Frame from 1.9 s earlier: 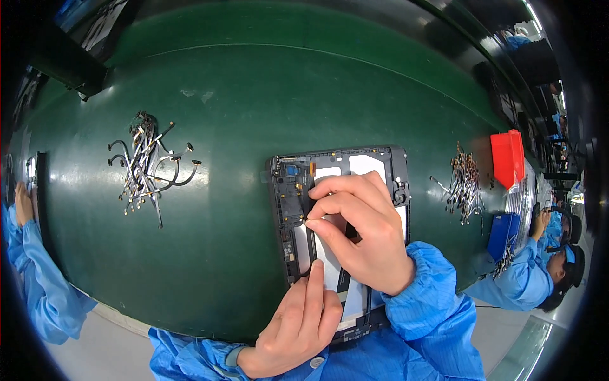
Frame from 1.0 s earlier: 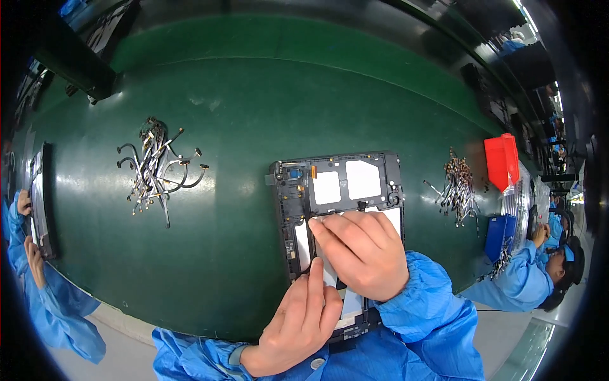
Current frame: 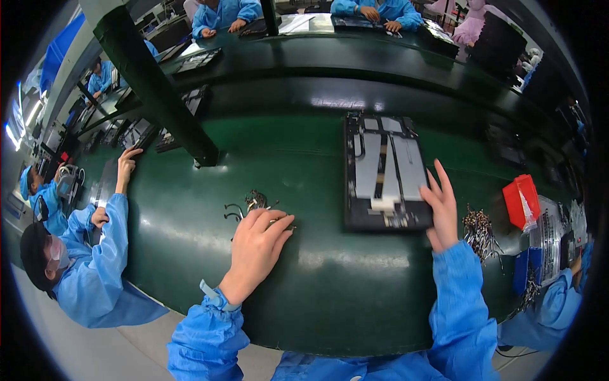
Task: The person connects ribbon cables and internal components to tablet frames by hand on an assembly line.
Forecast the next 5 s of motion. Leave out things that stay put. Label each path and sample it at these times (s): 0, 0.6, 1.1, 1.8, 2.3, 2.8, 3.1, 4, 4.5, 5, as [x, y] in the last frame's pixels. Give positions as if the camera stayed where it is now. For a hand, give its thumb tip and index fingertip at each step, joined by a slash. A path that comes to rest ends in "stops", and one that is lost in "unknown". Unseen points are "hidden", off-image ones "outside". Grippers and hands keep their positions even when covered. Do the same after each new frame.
black tablet frame with silver panels: [384, 171] [371, 110] stops
black tablet frame with silver panels: [506, 146] [506, 146] [506, 146] [506, 146] [506, 146] [506, 146] [506, 146] [465, 141] [431, 231] [405, 281]
thin black ribbon cable: hidden [291, 210] [407, 257] [410, 236] [411, 245] [414, 249] [418, 230] [435, 310] [439, 355] [393, 310]
left hand: [286, 233]/[290, 219] [301, 209]/[298, 203] [387, 245]/[393, 236] [398, 263]/[404, 260] [394, 275]/[404, 255] [400, 277]/[412, 255] [402, 257]/[417, 237] [468, 149]/[473, 144] [424, 364]/[441, 353] [372, 339]/[383, 330]
right hand: [422, 188]/[435, 161] [361, 169]/[351, 146] [416, 243]/[410, 234] [415, 259]/[417, 245] [422, 257]/[427, 246] [419, 260]/[425, 254] [513, 205]/[514, 201] [491, 150]/[496, 145] [471, 174]/[465, 143] [433, 281]/[423, 268]

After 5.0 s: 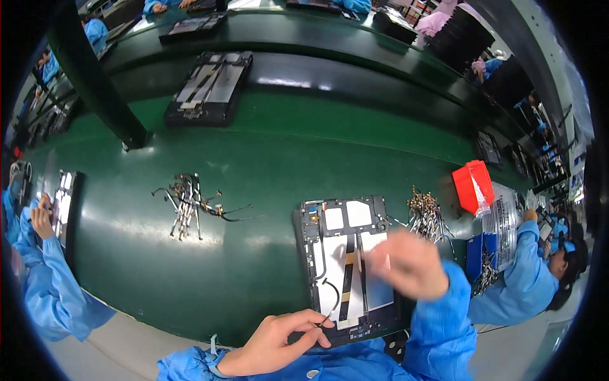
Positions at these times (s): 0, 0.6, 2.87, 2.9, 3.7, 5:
thin black ribbon cable: [337, 299] [330, 282] [333, 275] [334, 275] [325, 273] [335, 270]
left hand: [316, 332]/[328, 322] [317, 321]/[310, 297] [348, 309]/[326, 308] [347, 308]/[326, 308] [347, 308]/[326, 308] [324, 320]/[312, 283]
right hand: [380, 268]/[367, 254] [337, 279]/[332, 269] [339, 268]/[338, 258] [338, 267]/[338, 258] unknown

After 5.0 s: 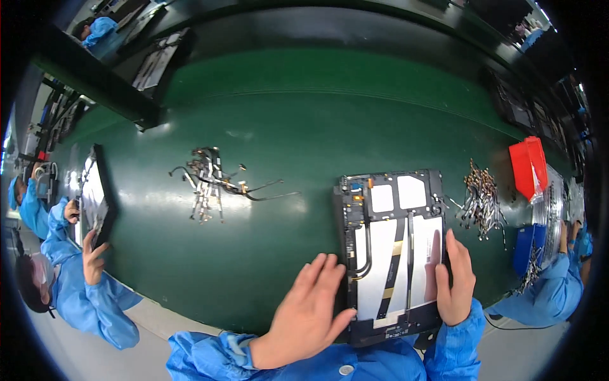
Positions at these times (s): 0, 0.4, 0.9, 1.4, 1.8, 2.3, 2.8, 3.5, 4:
black tablet frame with silver panels: [395, 255] [397, 195] [361, 47] [364, 25] stops
black tablet frame with silver panels: [509, 100] [509, 100] [509, 100] [509, 100] [509, 100] [509, 100] [509, 100] [509, 100] [491, 85]
thin black ribbon cable: [269, 198] [262, 187] [255, 174] [326, 237] [381, 245] [409, 219] [412, 235] [433, 127] [452, 80]
left hand: [352, 313]/[341, 274] [245, 190]/[247, 177] [241, 187]/[236, 180] [317, 239]/[315, 230] [348, 214]/[358, 205] [385, 256]/[394, 244] [385, 275]/[401, 248] [425, 144]/[435, 135] [449, 88]/[453, 86]
right hand: [440, 269]/[451, 234] [454, 215]/[469, 166] [391, 48]/[398, 34] [347, 239]/[331, 223] [396, 231]/[387, 221] [407, 255]/[418, 235] [423, 256]/[436, 244] [540, 174]/[541, 177] [506, 89]/[506, 82]

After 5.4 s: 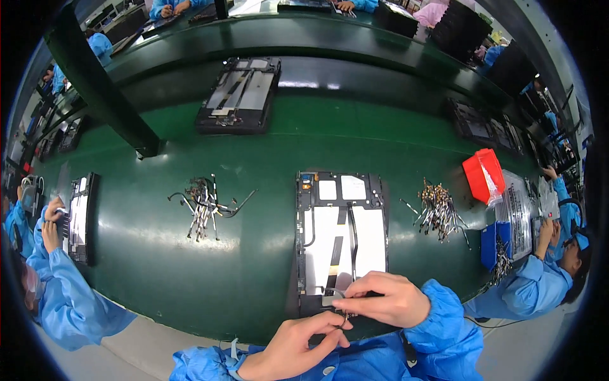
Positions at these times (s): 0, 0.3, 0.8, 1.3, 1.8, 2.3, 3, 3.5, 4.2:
black tablet frame with silver panels: [341, 243] [341, 243] [341, 243] [341, 243] [341, 243] [341, 243] [341, 243] [341, 243] [350, 202]
thin black ribbon cable: [344, 316] [324, 264] [318, 261] [318, 260] [318, 258] [323, 249] [319, 243] [322, 244] [319, 197]
left hand: [339, 335]/[343, 327] [327, 333]/[304, 287] [316, 310]/[301, 273] [313, 294]/[306, 268] [330, 295]/[328, 288] [340, 292]/[320, 278] [340, 297]/[317, 283] [327, 291]/[321, 289] [269, 270]/[271, 264]
right hand: [357, 306]/[336, 301] [334, 258]/[326, 246] [323, 257]/[316, 249] [326, 257]/[318, 248] [324, 256]/[321, 239] [327, 242]/[326, 232] [321, 232]/[321, 221] [338, 245]/[326, 225] [402, 215]/[422, 177]

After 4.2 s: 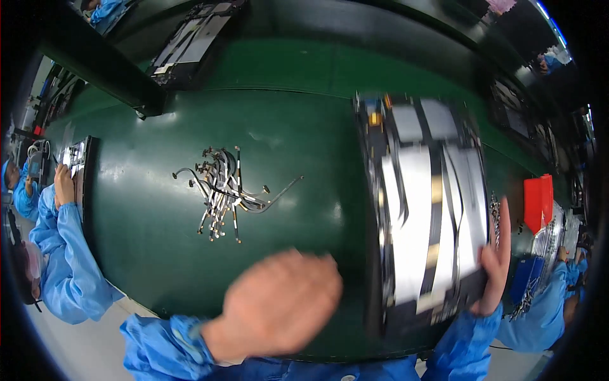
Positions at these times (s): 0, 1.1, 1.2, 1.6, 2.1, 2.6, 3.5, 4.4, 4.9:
black tablet frame with silver panels: [426, 210] [415, 34] stops
thin black ribbon cable: [280, 193] [309, 211] [328, 256] [402, 308] [421, 288] [420, 286] [453, 288] [456, 161] [438, 73]
left hand: [318, 293]/[323, 288] [301, 208]/[301, 206] [321, 269]/[329, 275] [389, 330]/[396, 336] [406, 305]/[407, 315] [404, 302]/[409, 302] [424, 311]/[443, 299] [441, 195]/[458, 176] [435, 85]/[439, 78]
right hand: [487, 248]/[505, 199] [419, 247]/[409, 242] [402, 278]/[386, 268] [408, 291]/[393, 259] [433, 293]/[444, 242] [428, 296]/[448, 248] [445, 309]/[457, 298] [550, 211]/[552, 208] [499, 147]/[504, 147]

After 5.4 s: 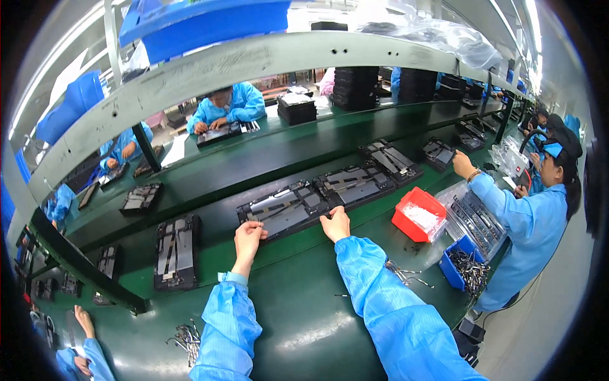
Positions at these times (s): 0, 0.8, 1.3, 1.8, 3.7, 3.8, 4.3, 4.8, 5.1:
black tablet frame with silver panels: [284, 210] [262, 224] [267, 265] [297, 344] stops
thin black ribbon cable: [262, 226] [258, 234] [334, 304] outside [283, 356] [285, 354] [284, 354] [279, 351] [276, 350]
left hand: [259, 227]/[261, 224] [258, 241]/[260, 235] [335, 323]/[334, 317] outside [300, 376]/[296, 369] [300, 373]/[294, 368] [297, 374]/[293, 371] [295, 374]/[292, 374] [297, 378]/[288, 370]
right hand: [320, 216]/[332, 212] [292, 209]/[307, 208] [289, 230]/[297, 229] [348, 355]/[324, 355] [284, 350]/[277, 343] [286, 349]/[280, 342] [286, 348]/[277, 343] [274, 342]/[271, 338] [273, 338]/[267, 330]

